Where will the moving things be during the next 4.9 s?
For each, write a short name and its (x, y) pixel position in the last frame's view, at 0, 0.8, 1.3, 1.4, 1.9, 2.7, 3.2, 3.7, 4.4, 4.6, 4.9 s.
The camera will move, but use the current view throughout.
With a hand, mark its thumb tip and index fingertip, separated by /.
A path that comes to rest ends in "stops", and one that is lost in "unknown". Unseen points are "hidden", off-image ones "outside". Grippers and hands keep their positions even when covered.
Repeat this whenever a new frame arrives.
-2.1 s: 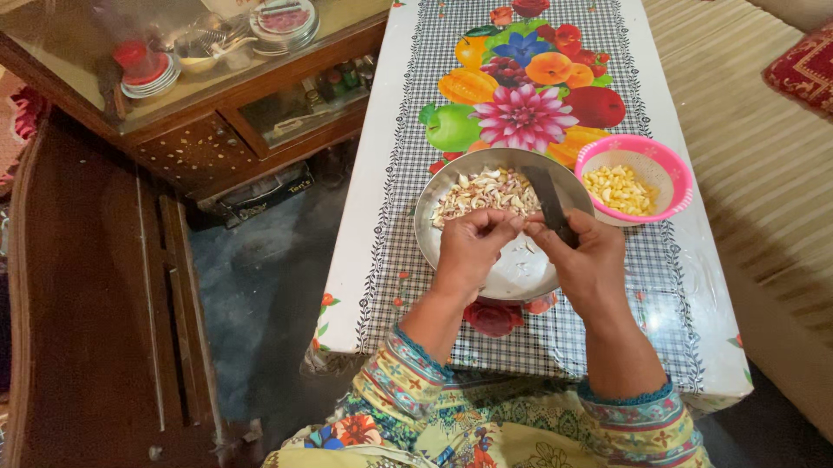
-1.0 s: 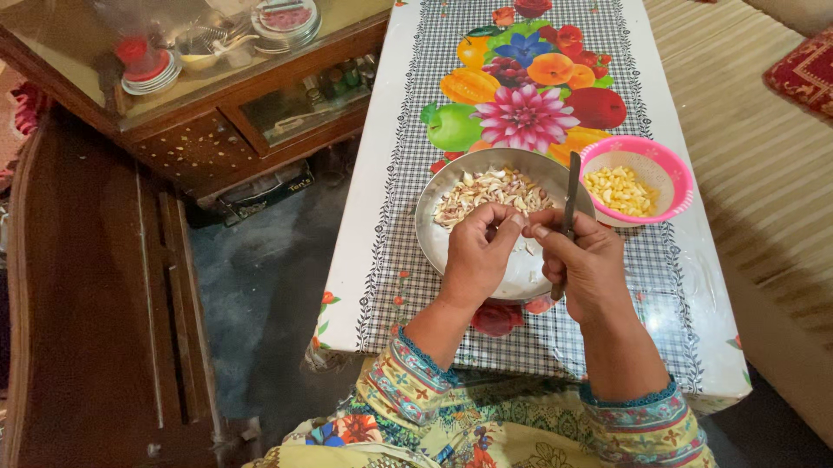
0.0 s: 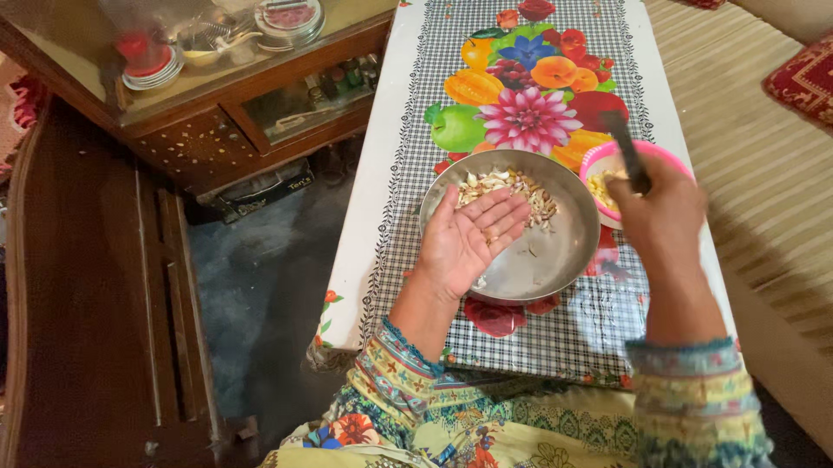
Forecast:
dark-bladed kitchen knife: (629, 156) (539, 207) (535, 224) (527, 222) (561, 205) (550, 203) (545, 228) (547, 235) (536, 233) (530, 239) (541, 228)
garlic clove: (488, 237) (502, 240) (494, 233) (495, 233) (506, 228) (524, 218) (532, 239) (535, 241) (527, 241) (516, 230) (501, 216)
left hand: (449, 185)/(508, 193) (446, 188)/(513, 190) (422, 179)/(496, 171) (424, 182)/(497, 174) (506, 212)/(517, 193) (514, 218)/(520, 210) (525, 232)/(531, 233) (529, 237)/(535, 243) (524, 228)/(535, 221) (505, 204)/(513, 206) (491, 209)/(496, 212)
right hand: (618, 178)/(637, 175) (523, 225)/(524, 222) (528, 250)/(523, 236) (517, 250)/(526, 237) (532, 227)/(531, 219) (561, 228)/(555, 215) (539, 246)/(547, 235) (541, 252)/(542, 259) (536, 249)/(551, 245) (528, 249)/(536, 238) (536, 244)/(543, 230)

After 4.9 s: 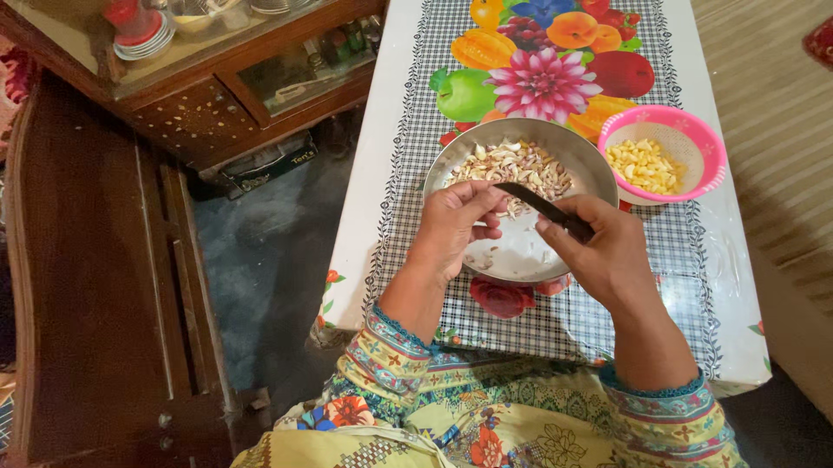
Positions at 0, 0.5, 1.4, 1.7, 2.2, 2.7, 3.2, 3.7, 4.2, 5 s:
dark-bladed kitchen knife: (548, 211) (568, 195) (579, 198) (584, 202) (582, 199) (582, 202) (695, 127) (751, 166) (707, 165) (554, 193)
garlic clove: (505, 198) (536, 211) (550, 213) (537, 203) (535, 215) (536, 215) hidden hidden hidden hidden
left hand: (495, 191)/(500, 194) (530, 203)/(532, 210) (544, 216)/(541, 210) (527, 205)/(527, 201) (529, 205)/(533, 209) (525, 204)/(530, 207) (498, 236)/(505, 234) (459, 147)/(467, 145) (472, 151)/(477, 138) (515, 213)/(527, 197)
right hand: (543, 227)/(550, 213) (542, 213)/(545, 204) (566, 208)/(558, 208) (561, 209)/(554, 206) (544, 218)/(547, 210) (544, 219)/(549, 203) (673, 146)/(672, 134) (731, 176)/(728, 163) (709, 180)/(701, 169) (563, 220)/(556, 211)

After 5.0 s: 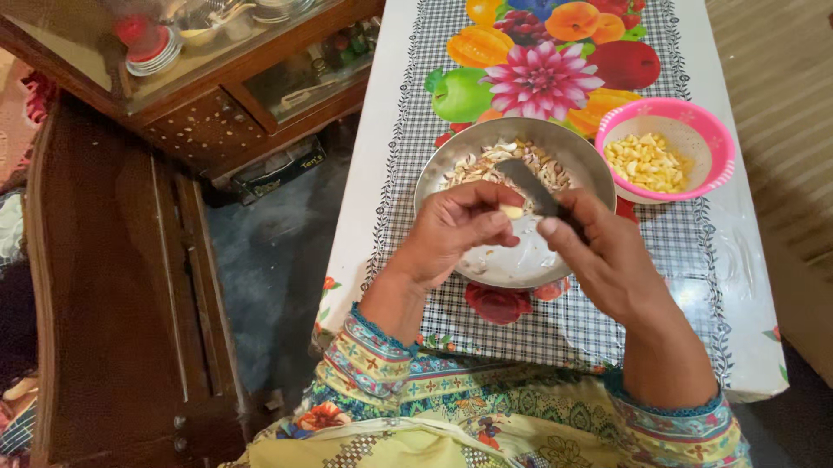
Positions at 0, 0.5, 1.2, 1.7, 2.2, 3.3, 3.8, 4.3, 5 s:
dark-bladed kitchen knife: (540, 196) (534, 218) (543, 218) (542, 206) (530, 207) (536, 206) (533, 203) (685, 157) (665, 155)
garlic clove: (512, 211) (520, 226) (527, 226) (486, 203) (503, 220) (483, 216) (500, 230) hidden hidden
left hand: (500, 219)/(512, 202) (503, 222)/(520, 223) (508, 229)/(520, 220) (475, 207)/(487, 190) (492, 222)/(498, 209) (474, 222)/(476, 207) (489, 236)/(490, 203) (436, 192)/(451, 187) (453, 194)/(452, 197)
right hand: (549, 223)/(544, 215) (516, 243)/(543, 224) (532, 233)/(548, 241) (537, 226)/(545, 224) (510, 231)/(509, 221) (536, 238)/(542, 225) (506, 234)/(509, 220) (650, 184)/(662, 165) (648, 184)/(656, 167)

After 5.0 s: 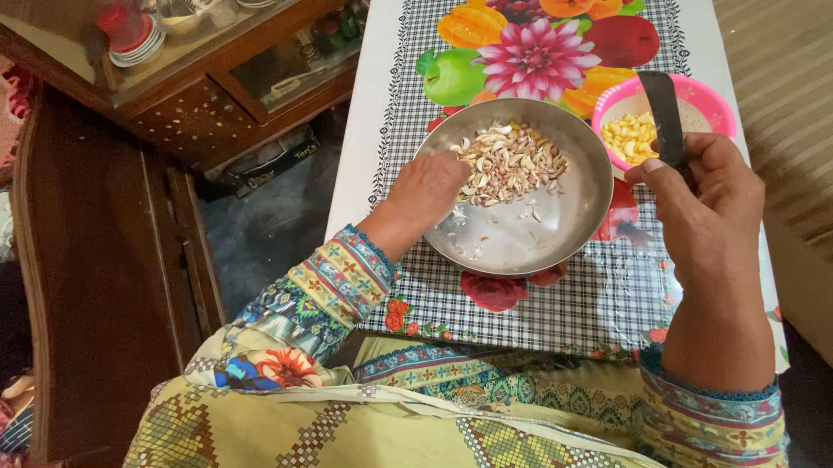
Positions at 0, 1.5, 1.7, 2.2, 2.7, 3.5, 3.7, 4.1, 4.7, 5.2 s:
dark-bladed kitchen knife: (669, 133) (539, 184) (534, 189) (561, 192) (568, 189) (519, 188) (509, 190) (553, 179) (503, 212) (668, 132)
garlic clove: hidden (510, 210) (514, 212) (521, 218) (512, 206) (513, 204) (509, 205) (436, 174) hidden hidden
left hand: (452, 178)/(452, 181) (502, 209)/(510, 182) (502, 211)/(506, 184) (476, 207)/(492, 190) (506, 212)/(510, 199) (506, 206)/(504, 202) (501, 209)/(497, 202) (436, 176)/(438, 169) (486, 218)/(492, 197) (506, 129)/(513, 128)
right hand: (651, 163)/(660, 145) (525, 215)/(526, 188) (518, 220)/(517, 203) (535, 219)/(530, 213) (544, 198)/(540, 200) (527, 208)/(520, 219) (523, 211)/(529, 236) (552, 204)/(565, 195) (500, 228)/(507, 212) (649, 159)/(659, 147)

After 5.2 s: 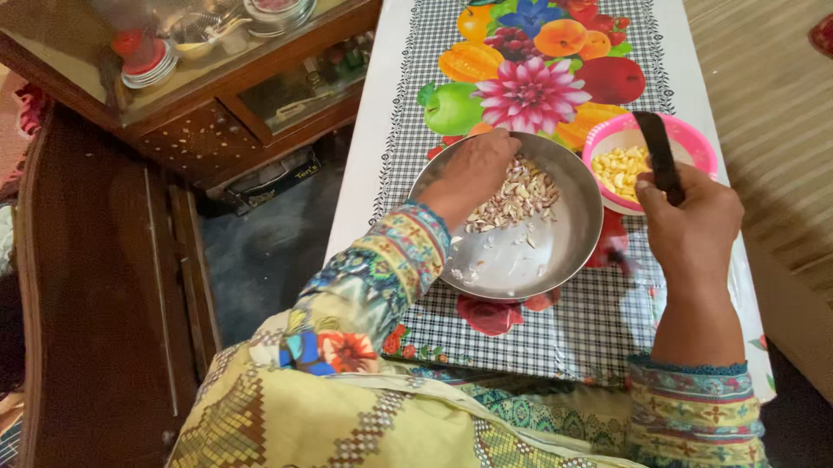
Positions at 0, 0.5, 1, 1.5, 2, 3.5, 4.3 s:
dark-bladed kitchen knife: (661, 161) (678, 167) (584, 181) (549, 210) (535, 197) (530, 215) (521, 203)
garlic clove: hidden hidden (488, 193) (511, 213) (506, 212) (520, 232) (490, 213)
left hand: (506, 152)/(512, 151) (485, 157)/(490, 153) (478, 191)/(483, 182) (493, 212)/(502, 194) (498, 219)/(502, 204) (503, 235)/(510, 225) (477, 210)/(481, 203)
right hand: (644, 186)/(653, 175) (644, 191)/(652, 177) (560, 215)/(570, 186) (521, 222)/(526, 212) (523, 223)/(526, 203) (531, 234)/(526, 242) (507, 232)/(508, 217)

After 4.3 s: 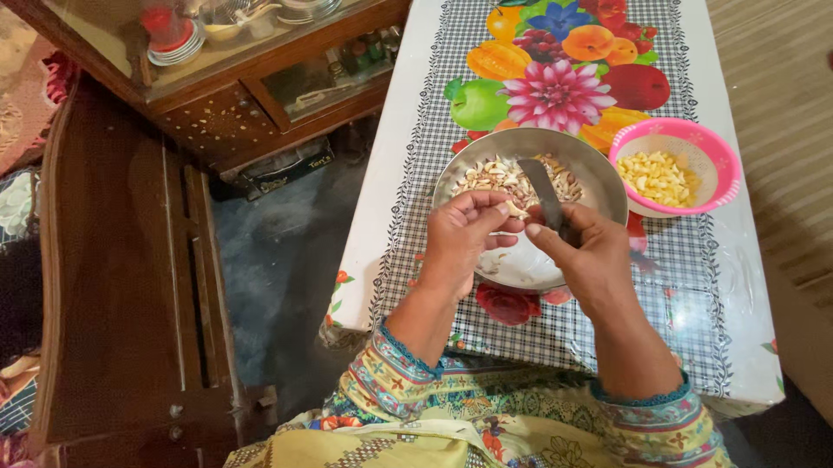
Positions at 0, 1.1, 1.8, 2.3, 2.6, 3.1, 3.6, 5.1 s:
dark-bladed kitchen knife: (548, 202) (559, 209) (554, 205) (545, 207) (561, 200) (553, 206) (579, 206) (574, 210)
garlic clove: (515, 211) (533, 223) (534, 227) (531, 225) (521, 221) (527, 217) (537, 222) (537, 225)
left hand: (503, 207)/(507, 200) (528, 221)/(531, 216) (523, 226)/(534, 215) (527, 228)/(528, 214) (516, 219)/(520, 206) (519, 219)/(520, 206) (525, 224)/(531, 209) (531, 228)/(535, 218)
right hand: (533, 230)/(534, 216) (543, 234)/(540, 221) (541, 235)/(538, 242) (537, 227)/(548, 223) (549, 224)/(551, 228) (535, 224)/(538, 218) (558, 222)/(547, 234) (550, 220)/(546, 226)

